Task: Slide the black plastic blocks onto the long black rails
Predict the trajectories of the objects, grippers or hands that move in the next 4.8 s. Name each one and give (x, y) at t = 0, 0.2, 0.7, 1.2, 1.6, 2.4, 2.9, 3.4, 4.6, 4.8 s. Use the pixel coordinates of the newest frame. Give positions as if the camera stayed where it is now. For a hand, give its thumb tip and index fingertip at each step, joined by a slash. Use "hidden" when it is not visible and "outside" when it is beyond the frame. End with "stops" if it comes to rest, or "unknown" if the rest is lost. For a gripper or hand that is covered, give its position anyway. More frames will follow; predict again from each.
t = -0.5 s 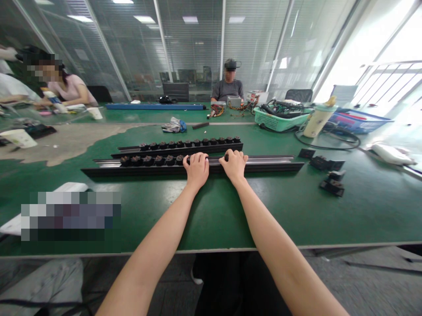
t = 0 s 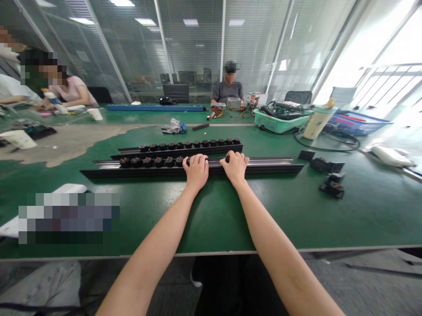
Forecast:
black plastic block: (229, 158) (229, 158) (230, 159) (231, 159) (231, 158) (233, 158) (234, 158) (234, 158) (238, 159) (238, 159)
right hand: (226, 159)/(227, 159) (226, 159)/(227, 159) (226, 159)/(229, 159) (227, 158)/(228, 160) (227, 158)/(228, 159) (229, 158)/(233, 157) (230, 158)/(235, 158) (230, 158)/(235, 157) (235, 158)/(238, 158) (235, 158)/(238, 158)

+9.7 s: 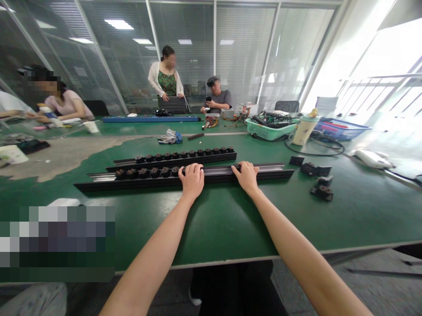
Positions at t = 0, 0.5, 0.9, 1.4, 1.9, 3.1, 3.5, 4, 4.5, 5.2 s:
right hand: (234, 166)/(237, 167) (235, 166)/(238, 167) (235, 166)/(239, 168) (237, 166)/(241, 169) (237, 165)/(241, 167) (238, 164)/(241, 166) (238, 166)/(241, 166) (238, 166)/(241, 167) (239, 166)/(242, 167) (242, 167)/(245, 166)

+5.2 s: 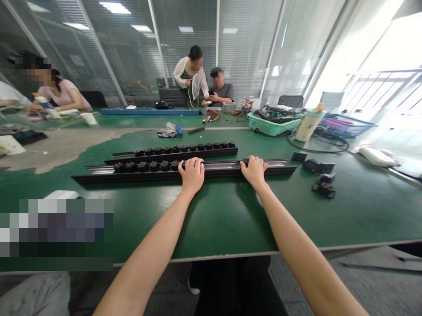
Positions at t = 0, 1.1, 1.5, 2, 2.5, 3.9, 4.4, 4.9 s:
black plastic block: (247, 162) (250, 162) (252, 162) (254, 162) (254, 162) (259, 162) (262, 161) (263, 161)
right hand: (243, 162)/(247, 162) (246, 163)/(250, 161) (248, 163)/(252, 161) (248, 162)/(254, 161) (249, 162)/(253, 161) (255, 162)/(259, 161) (258, 162)/(263, 161) (259, 162)/(263, 161)

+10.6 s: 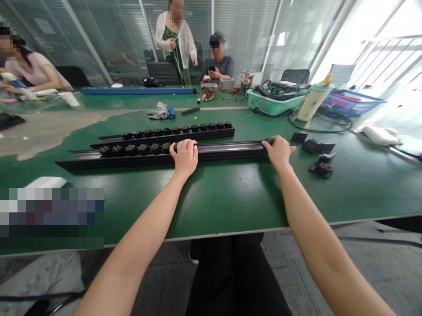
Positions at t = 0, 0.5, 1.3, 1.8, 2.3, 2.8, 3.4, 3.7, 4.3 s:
right hand: (265, 140)/(269, 143) (266, 143)/(270, 142) (269, 143)/(274, 143) (269, 143)/(273, 142) (272, 142)/(275, 142) stops

